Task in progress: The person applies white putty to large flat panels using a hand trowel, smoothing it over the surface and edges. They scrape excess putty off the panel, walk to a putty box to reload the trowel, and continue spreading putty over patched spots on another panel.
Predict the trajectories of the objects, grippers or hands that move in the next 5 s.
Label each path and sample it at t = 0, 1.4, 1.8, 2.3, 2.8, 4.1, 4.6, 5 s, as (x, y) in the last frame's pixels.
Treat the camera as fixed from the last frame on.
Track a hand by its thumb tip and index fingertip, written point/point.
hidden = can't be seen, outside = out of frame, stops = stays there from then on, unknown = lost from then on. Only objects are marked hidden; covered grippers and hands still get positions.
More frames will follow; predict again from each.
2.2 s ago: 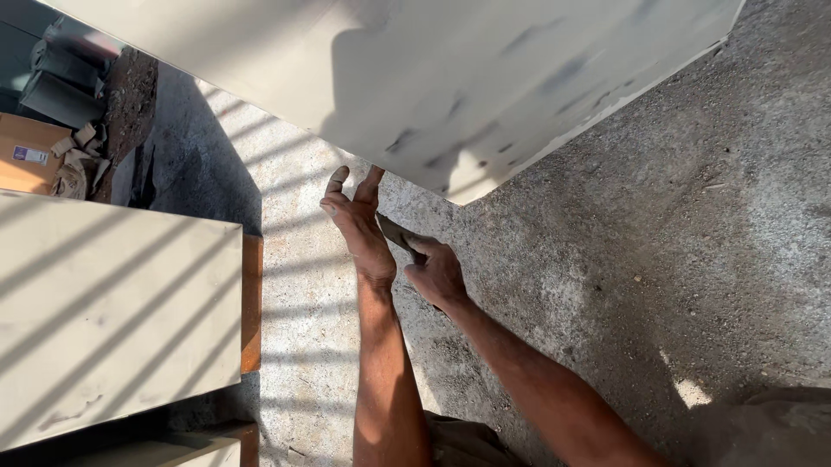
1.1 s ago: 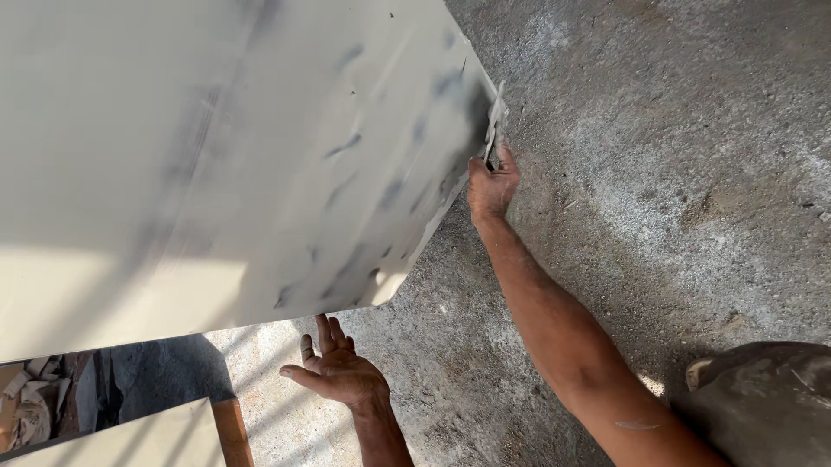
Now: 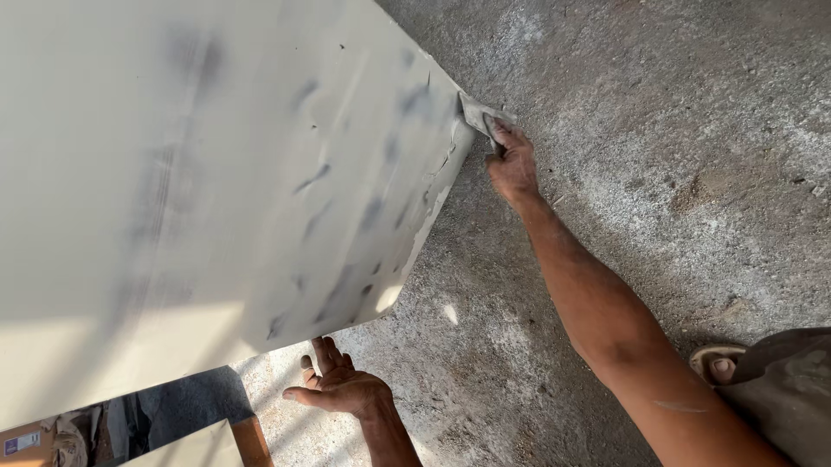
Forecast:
wide T-shaped putty trowel: (480, 119) (406, 262) (408, 241) (439, 248) (400, 299) (413, 334) (487, 100) (445, 188)
left hand: (288, 395)/(302, 356) (281, 381)/(292, 343) (292, 380)/(296, 343) (296, 372)/(300, 346) (295, 367)/(304, 333) (296, 372)/(294, 337) (292, 370)/(287, 344) (289, 364)/(295, 328)
right hand: (487, 157)/(480, 120) (387, 270)/(386, 244) (394, 260)/(402, 216) (429, 266)/(433, 224) (386, 319)/(390, 283) (404, 357)/(415, 316) (474, 122)/(467, 101) (443, 222)/(428, 186)

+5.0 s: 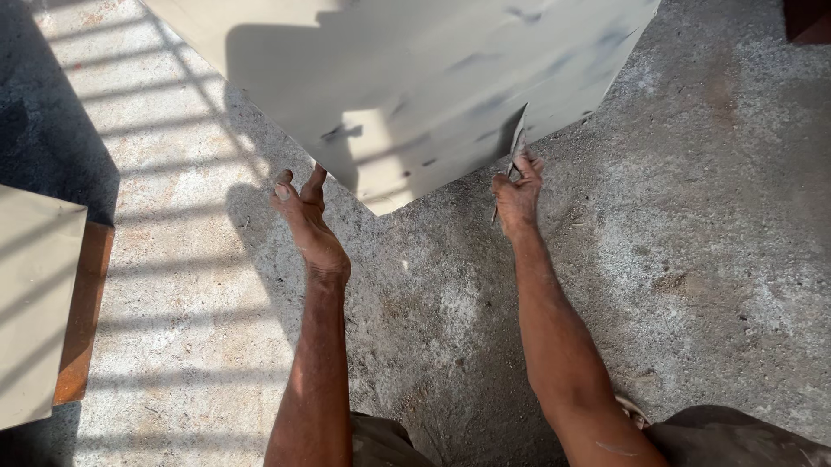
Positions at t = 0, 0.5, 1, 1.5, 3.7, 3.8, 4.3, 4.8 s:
wide T-shaped putty trowel: (515, 148) (395, 218) (357, 271) (659, 159) hidden hidden hidden hidden
right hand: (488, 175)/(502, 136) (383, 225)/(392, 179) (324, 270)/(336, 239) (663, 153)/(662, 138) unknown

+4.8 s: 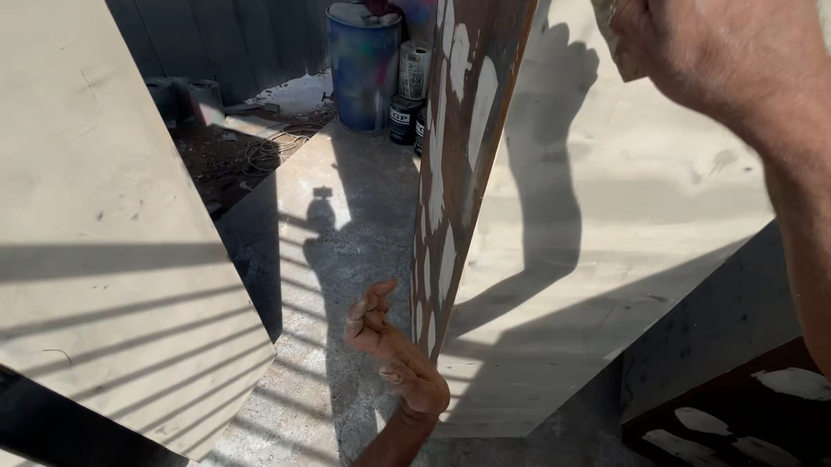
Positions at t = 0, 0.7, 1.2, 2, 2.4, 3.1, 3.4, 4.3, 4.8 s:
wide T-shaped putty trowel: (617, 42) (389, 422) (328, 376) (346, 234) (355, 192) (439, 139) (484, 126) (646, 126) (750, 124)
left hand: (391, 362)/(369, 297) outside (338, 409)/(336, 397) (332, 238)/(345, 237) (350, 190)/(361, 191) (428, 135)/(439, 139) (473, 128)/(481, 135) (638, 124)/(642, 135) (744, 127)/(746, 132)
right hand: (669, 15)/outside (400, 441)/(389, 424) (353, 399)/(339, 385) (344, 234)/(346, 236) (342, 184)/(348, 188) (436, 146)/(449, 154) (501, 153)/(509, 165) (674, 132)/(675, 140) (754, 156)/(761, 169)

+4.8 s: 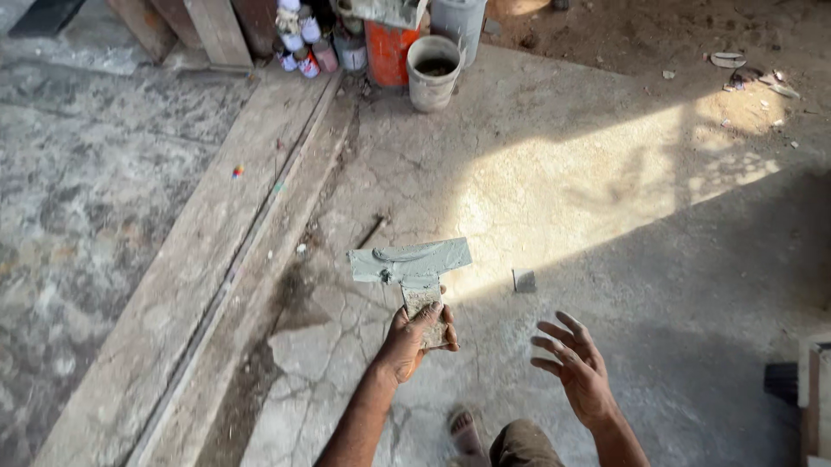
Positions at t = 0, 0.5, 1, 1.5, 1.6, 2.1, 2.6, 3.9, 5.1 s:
wide T-shaped putty trowel: (414, 272) (399, 109) (373, 17) (379, 11) (381, 7) (389, 7) (396, 21) (381, 15) (393, 10)
left hand: (437, 305)/(446, 299) (415, 128)/(420, 135) (382, 29)/(388, 34) (382, 15)/(387, 21) (384, 11)/(387, 17) (393, 11)/(395, 18) (395, 26)/(397, 32) (382, 16)/(382, 27) (396, 18)/(377, 17)
right hand: (561, 343)/(559, 314) (470, 122)/(461, 116) (429, 15)/(440, 21) outside outside outside outside outside outside

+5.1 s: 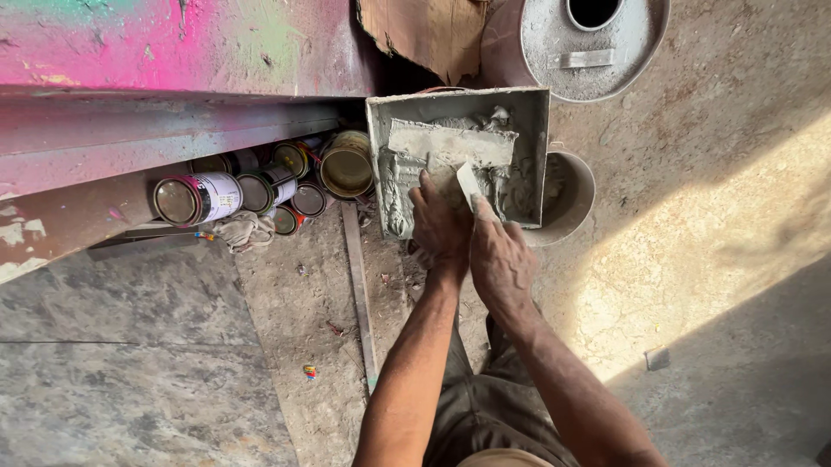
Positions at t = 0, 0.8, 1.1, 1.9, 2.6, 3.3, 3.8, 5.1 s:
wide T-shaped putty trowel: (449, 149) (460, 151) (481, 190) (458, 225) (473, 196) (444, 222) (471, 211) (454, 216)
flat rectangular metal scraper: (470, 185) (516, 176) (484, 157) (518, 105) stops
left hand: (473, 193)/(420, 179) (475, 212)/(441, 168) (486, 231)/(469, 204) (473, 250)/(492, 271) (405, 249)/(418, 243) (359, 272)/(409, 234) (354, 270)/(386, 246) (371, 265)/(411, 237)
right hand: (478, 234)/(482, 196) (532, 190)/(511, 176) (500, 175)/(474, 156) (525, 184)/(529, 189) (481, 215)/(467, 194) (421, 231)/(426, 215) (457, 212)/(462, 215) (445, 221)/(428, 213)

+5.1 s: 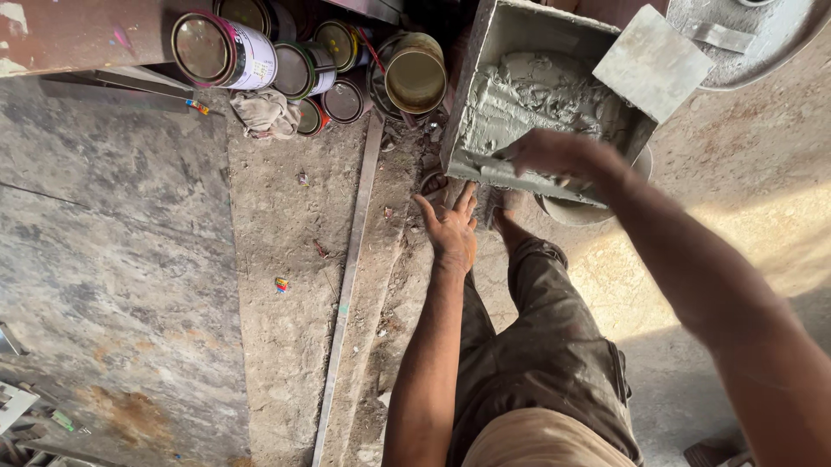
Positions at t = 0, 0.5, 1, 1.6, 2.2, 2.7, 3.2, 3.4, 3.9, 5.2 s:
wide T-shaped putty trowel: (522, 170) (529, 162) (522, 172) (515, 172) (544, 200) (681, 464) outside outside outside outside
left hand: (412, 196)/(453, 178) (410, 198)/(443, 182) (410, 200)/(442, 188) (411, 199)/(443, 185) (386, 199)/(428, 183) (430, 193)/(450, 198) (686, 434)/(641, 399) outside/(644, 456) outside outside
right hand: (512, 172)/(491, 157) (521, 167)/(506, 151) (507, 170)/(500, 172) (490, 172)/(484, 156) (556, 200)/(541, 164) outside/(673, 452) outside outside outside outside

